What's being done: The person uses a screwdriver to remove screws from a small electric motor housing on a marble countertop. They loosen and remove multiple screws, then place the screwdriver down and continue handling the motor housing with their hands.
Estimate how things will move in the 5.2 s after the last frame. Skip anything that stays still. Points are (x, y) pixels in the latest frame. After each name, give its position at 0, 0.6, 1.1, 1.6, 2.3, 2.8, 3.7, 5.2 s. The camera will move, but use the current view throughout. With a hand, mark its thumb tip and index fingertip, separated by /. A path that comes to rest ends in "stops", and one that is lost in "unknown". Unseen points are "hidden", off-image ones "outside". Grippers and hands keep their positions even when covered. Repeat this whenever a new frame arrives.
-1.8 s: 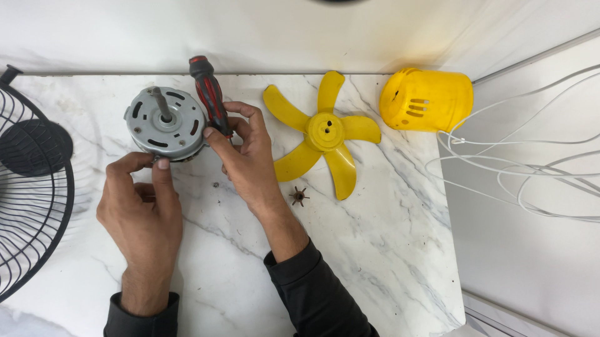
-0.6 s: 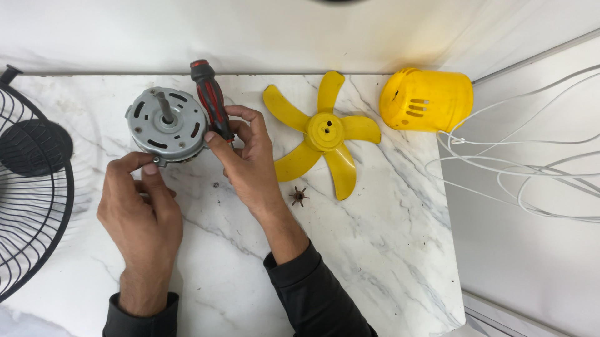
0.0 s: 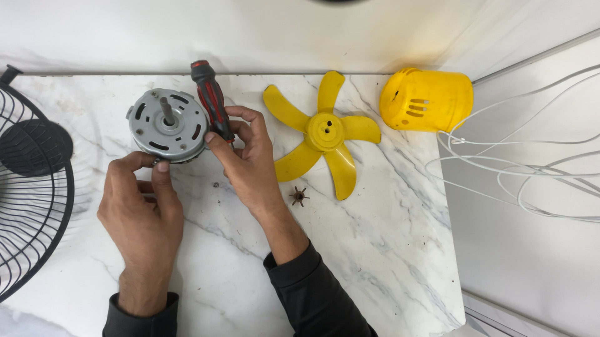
red and black screwdriver: (220, 125) (220, 125) (220, 126) (221, 125) (220, 126) (218, 127) (222, 126) (255, 139)
left hand: (161, 158)/(148, 163) (169, 164)/(146, 163) (162, 159)/(147, 165) (150, 161)/(144, 159) (149, 164)/(141, 166) (152, 159)/(134, 160) (128, 165)/(117, 160) (201, 175)/(180, 171)
right hand: (208, 136)/(223, 111) (208, 137)/(224, 112) (208, 136)/(224, 112) (207, 136)/(223, 111) (207, 136)/(223, 111) (206, 137)/(219, 110) (210, 136)/(224, 112) (263, 129)/(227, 139)

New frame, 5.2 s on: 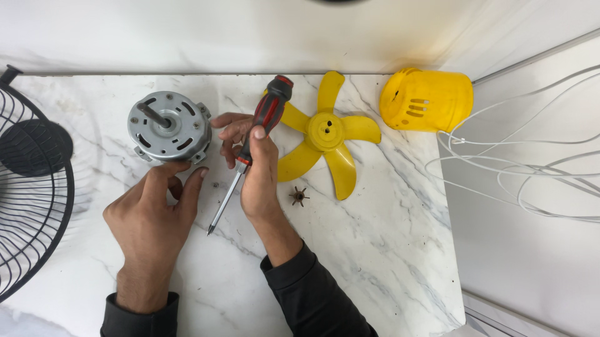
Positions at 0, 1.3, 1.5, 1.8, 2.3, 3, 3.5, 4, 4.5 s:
red and black screwdriver: (254, 139) (265, 136) (277, 129) (282, 126) (273, 126) (243, 135) (222, 150) (229, 145) (220, 146)
left hand: (201, 175)/(180, 171) (173, 164)/(156, 154) (181, 167)/(159, 154) (174, 163)/(151, 153) (171, 163)/(149, 153) (173, 165)/(154, 158) (177, 165)/(158, 157) stops
right hand: (263, 128)/(226, 138) (275, 126)/(240, 135) (285, 124)/(250, 123) (283, 124)/(261, 105) (265, 122)/(254, 98) (206, 148)/(227, 101) (189, 164)/(205, 117) (191, 161)/(219, 107) (183, 163)/(198, 129)

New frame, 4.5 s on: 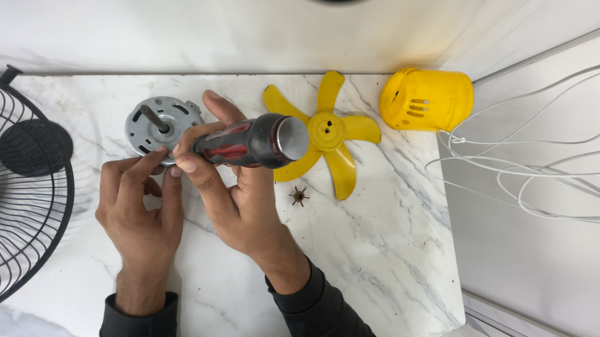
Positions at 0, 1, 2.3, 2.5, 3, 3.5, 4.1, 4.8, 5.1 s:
red and black screwdriver: (219, 147) (226, 145) (229, 148) (218, 143) (216, 138) (204, 157) (237, 136) (251, 117) (246, 128)
left hand: (177, 165)/(160, 153) (178, 159)/(168, 154) (190, 164)/(169, 164) (191, 169)/(171, 154) (189, 160)/(178, 157) (191, 167)/(185, 167) (202, 166)/(189, 160) (192, 164)/(184, 164) (189, 163)/(173, 163)
right hand: (182, 164)/(197, 130) (189, 159)/(212, 106) (182, 165)/(210, 110) (181, 161)/(193, 134) (189, 159)/(209, 95) (173, 166)/(211, 98) (200, 146)/(223, 94) (222, 133)/(249, 81) (217, 136)/(246, 81)

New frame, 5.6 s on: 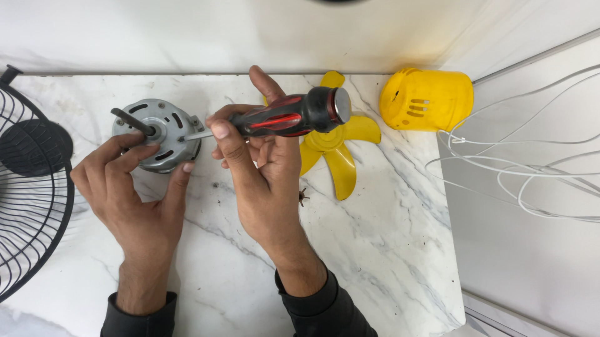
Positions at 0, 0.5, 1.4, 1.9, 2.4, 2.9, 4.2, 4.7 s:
red and black screwdriver: (258, 123) (273, 124) (252, 135) (250, 136) (228, 150) (192, 126) (100, 193) (96, 189)
left hand: (192, 164)/(156, 158) (188, 161)/(162, 162) (191, 162)/(164, 159) (193, 165)/(165, 160) (196, 164)/(168, 162) (189, 165)/(169, 166) (172, 177)/(164, 164) (179, 163)/(171, 157)
right hand: (221, 128)/(251, 81) (240, 122)/(267, 76) (213, 139)/(237, 93) (210, 139)/(235, 93) (188, 161)/(217, 103) (178, 163)/(191, 116) (151, 190)/(150, 168) (147, 187)/(147, 172)

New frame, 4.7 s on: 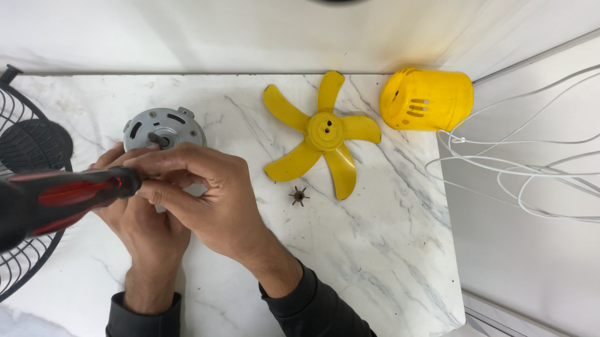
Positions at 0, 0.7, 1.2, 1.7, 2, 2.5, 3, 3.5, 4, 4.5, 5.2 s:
red and black screwdriver: (94, 190) (99, 181) (95, 160) (109, 155) (125, 146) (149, 133) (155, 123) (154, 115) (169, 125) (177, 125) (183, 130)
left hand: (177, 163)/(169, 158) (174, 163)/(165, 155) (178, 169)/(167, 167) (170, 168)/(169, 166) (174, 168)/(169, 164) (171, 165)/(169, 168) (175, 166)/(172, 174) (175, 168)/(169, 177) (178, 165)/(171, 170) (182, 160)/(171, 175) (176, 168)/(168, 176)
right hand: (145, 187)/(145, 172) (151, 184)/(151, 169) (149, 178)/(148, 161) (154, 171)/(150, 156) (159, 171)/(157, 156) (167, 169)/(170, 152) (170, 166)/(180, 148) (168, 164)/(178, 144) (164, 166)/(173, 143) (168, 163)/(178, 142) (165, 169)/(176, 153)

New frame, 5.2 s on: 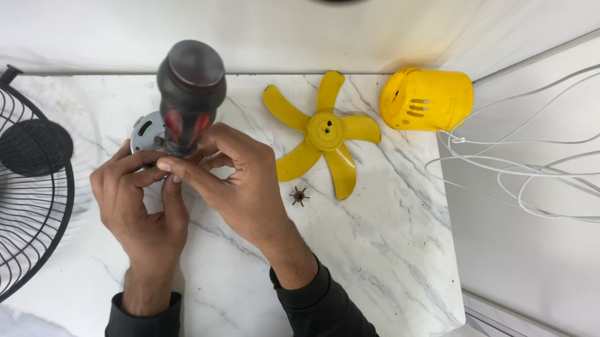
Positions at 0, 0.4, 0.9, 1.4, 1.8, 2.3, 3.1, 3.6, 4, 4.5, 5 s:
red and black screwdriver: (184, 128) (183, 127) (173, 131) (168, 140) (169, 134) (140, 143) (152, 136) (146, 132) (125, 130) (112, 135) (117, 142)
right hand: (165, 167)/(177, 152) (166, 170)/(163, 137) (161, 177)/(161, 152) (163, 180)/(162, 153) (159, 173)/(161, 154) (155, 178)/(152, 157) (163, 173)/(166, 160) (158, 172)/(159, 151) (158, 174)/(162, 150) (156, 178)/(158, 155) (153, 181)/(162, 163)

